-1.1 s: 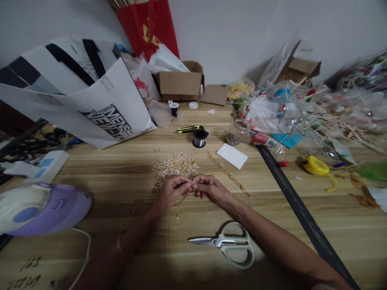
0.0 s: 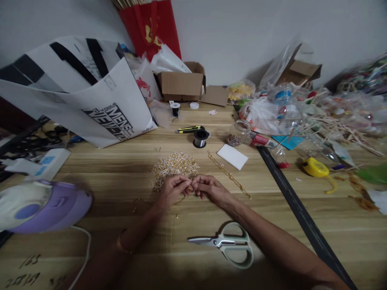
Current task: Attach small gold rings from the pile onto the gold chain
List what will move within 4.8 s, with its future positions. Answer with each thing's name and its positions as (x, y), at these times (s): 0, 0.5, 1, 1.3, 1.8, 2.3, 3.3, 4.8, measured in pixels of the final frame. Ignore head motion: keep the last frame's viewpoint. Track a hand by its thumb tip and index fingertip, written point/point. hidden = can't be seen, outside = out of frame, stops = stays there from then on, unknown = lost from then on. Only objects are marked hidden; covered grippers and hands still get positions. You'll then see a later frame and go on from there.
left hand: (192, 182)/(191, 184) (190, 180)/(187, 184) (187, 177)/(186, 181) (189, 180)/(186, 183) (187, 178)/(185, 181) (189, 179)/(187, 183) (188, 180)/(187, 181) (191, 185)/(189, 188)

